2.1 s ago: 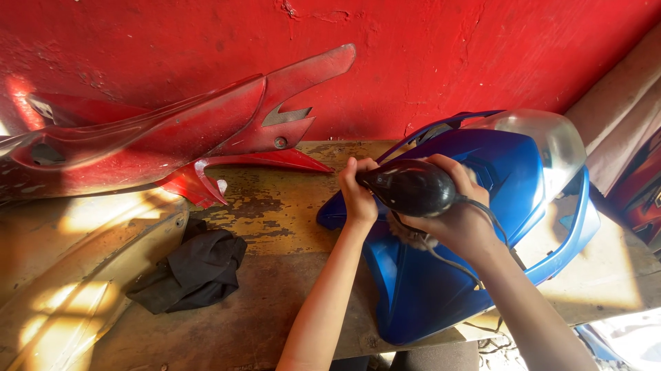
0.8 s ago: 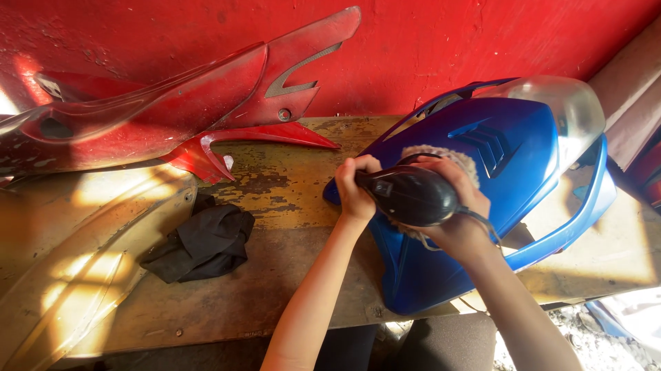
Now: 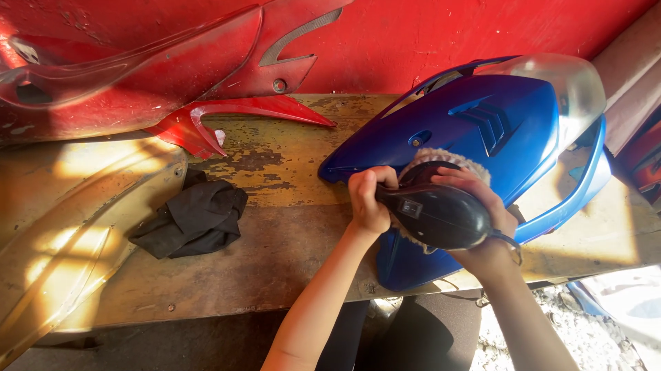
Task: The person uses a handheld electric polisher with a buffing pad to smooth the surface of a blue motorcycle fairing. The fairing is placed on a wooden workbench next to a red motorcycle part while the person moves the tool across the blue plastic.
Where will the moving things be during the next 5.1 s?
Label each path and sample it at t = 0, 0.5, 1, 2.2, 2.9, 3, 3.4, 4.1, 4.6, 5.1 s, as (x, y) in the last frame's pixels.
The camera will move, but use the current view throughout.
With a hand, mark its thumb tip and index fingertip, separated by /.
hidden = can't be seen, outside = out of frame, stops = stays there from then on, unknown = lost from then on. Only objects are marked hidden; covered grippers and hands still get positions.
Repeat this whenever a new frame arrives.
black electric polisher with buffing pad: (438, 207) (432, 225) (431, 244) (433, 255) (514, 273) (514, 271) (542, 280) (536, 233) (551, 227) (560, 197)
left hand: (374, 174)/(388, 195) (372, 193)/(383, 214) (374, 208)/(383, 230) (371, 226)/(382, 248) (489, 255)/(469, 267) (485, 246)/(468, 258) (517, 254)/(492, 267) (481, 187)/(477, 213) (507, 176)/(502, 201) (517, 142)/(511, 173)
right hand: (418, 225)/(457, 183) (415, 239)/(451, 207) (423, 256)/(451, 230) (436, 269)/(447, 252) (517, 293)/(529, 280) (513, 289)/(524, 274) (541, 291)/(553, 287) (522, 243)/(558, 220) (524, 239)/(588, 219) (521, 217)/(603, 179)

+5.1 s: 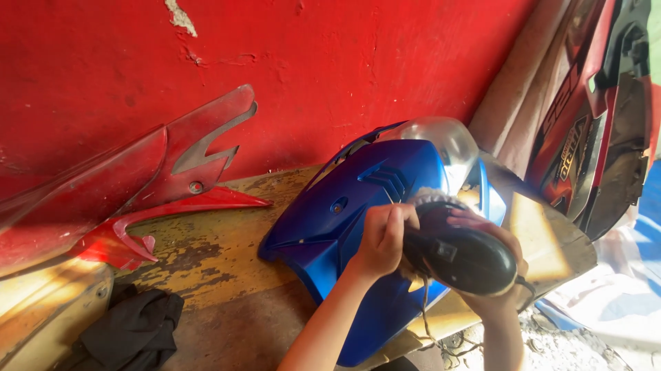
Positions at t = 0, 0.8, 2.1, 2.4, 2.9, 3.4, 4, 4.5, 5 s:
black electric polisher with buffing pad: (452, 245) (462, 217) (463, 179) (459, 164) (455, 148) (449, 127) (459, 116) (443, 100) (430, 98)
left hand: (402, 205)/(411, 229) (415, 175)/(424, 201) (413, 133)/(433, 160) (414, 122)/(429, 146) (414, 105)/(436, 127) (400, 90)/(421, 104) (411, 77)/(432, 104) (394, 64)/(412, 95) (383, 65)/(402, 91)
right hand: (430, 268)/(479, 223) (435, 233)/(495, 191) (441, 194)/(494, 146) (437, 181)/(482, 139) (437, 163)/(477, 122) (429, 140)/(465, 100) (441, 132)/(476, 86) (426, 113)/(458, 68) (413, 107)/(444, 67)

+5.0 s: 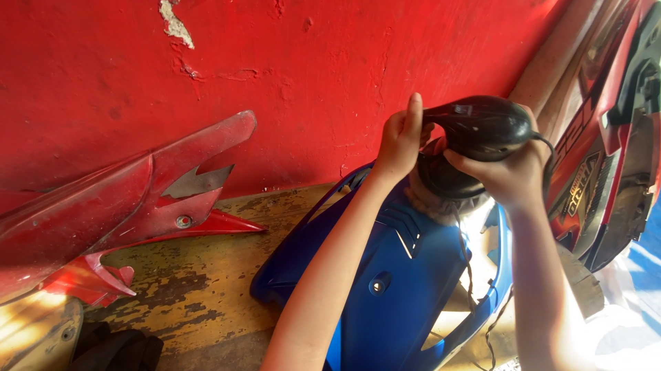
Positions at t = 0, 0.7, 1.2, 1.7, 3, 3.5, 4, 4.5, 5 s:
black electric polisher with buffing pad: (469, 145) (459, 137) (439, 138) (413, 136) (360, 140) (355, 149) (356, 163) (359, 179) (387, 217)
left hand: (413, 98)/(431, 128) (404, 87)/(412, 129) (384, 92)/(394, 132) (355, 94)/(371, 131) (304, 111)/(328, 137) (297, 118)/(324, 143) (294, 131)/(322, 156) (290, 153)/(327, 162) (306, 190)/(343, 206)
right hand: (449, 155)/(492, 112) (437, 150)/(483, 100) (419, 153)/(454, 103) (391, 148)/(424, 98) (337, 151)/(360, 105) (333, 162)/(354, 114) (333, 178)/(358, 126) (337, 203)/(360, 145) (366, 246)/(395, 183)

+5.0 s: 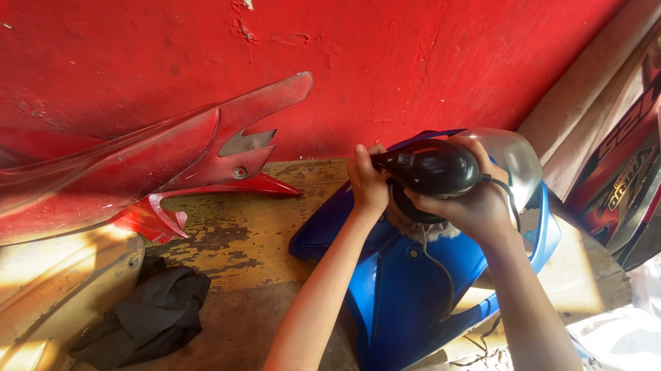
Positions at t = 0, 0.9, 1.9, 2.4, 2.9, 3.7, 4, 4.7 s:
black electric polisher with buffing pad: (431, 178) (465, 231) (419, 236) (397, 239) (390, 246) (407, 276) (413, 294) (456, 335)
left hand: (355, 150)/(385, 171) (386, 187)/(412, 216) (346, 200)/(377, 224) (324, 203)/(355, 227) (319, 210)/(350, 234) (342, 234)/(361, 259) (339, 245)/(360, 269) (398, 286)/(399, 301)
right hand: (411, 200)/(444, 144) (445, 257)/(487, 198) (405, 257)/(445, 202) (386, 260)/(417, 207) (381, 271)/(410, 216) (388, 299)/(426, 251) (395, 320)/(434, 271) (438, 338)/(485, 327)

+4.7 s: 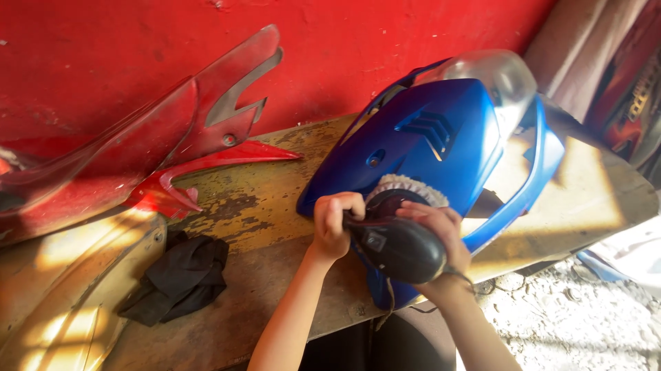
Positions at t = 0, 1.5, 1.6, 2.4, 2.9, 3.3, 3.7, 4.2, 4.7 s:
black electric polisher with buffing pad: (400, 235) (524, 274) (514, 275) (413, 242) (393, 247) (362, 247) (352, 242) (338, 244) (338, 256)
left hand: (342, 200)/(356, 220) (319, 208)/(314, 203) (327, 203)/(320, 199) (365, 212)/(371, 229) (345, 218)/(346, 230) (308, 223)/(316, 239) (297, 224)/(312, 239) (300, 236)/(306, 223) (279, 246)/(299, 257)
right hand: (387, 242)/(417, 220) (532, 300)/(544, 271) (523, 307)/(524, 275) (425, 241)/(431, 237) (395, 254)/(419, 239) (362, 249)/(372, 234) (347, 249)/(357, 226) (323, 253)/(332, 230) (324, 271)/(333, 244)

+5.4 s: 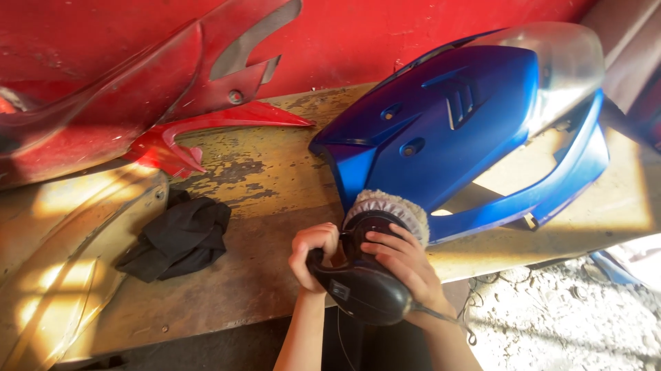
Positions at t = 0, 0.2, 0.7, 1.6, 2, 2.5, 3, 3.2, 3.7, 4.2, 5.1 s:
black electric polisher with buffing pad: (372, 264) (406, 254) (468, 271) (558, 277) (559, 260) (573, 246) (591, 231) (606, 243) (628, 256) (653, 278) outside
left hand: (304, 245)/(319, 257) (343, 232)/(347, 246) (424, 253)/(407, 261) (560, 273)/(505, 269) (554, 231)/(503, 237) (560, 215)/(506, 224) (570, 186)/(519, 203) (603, 201)/(549, 211) outside/(626, 229) outside/(636, 253) outside
right hand: (368, 280)/(381, 256) (408, 264)/(426, 248) (481, 282)/(487, 266) (551, 302)/(571, 290) (556, 277)/(573, 263) (582, 261)/(587, 246) (599, 240)/(609, 228) (613, 248)/(608, 246) (571, 249)/(617, 245) (619, 271)/(642, 268) outside

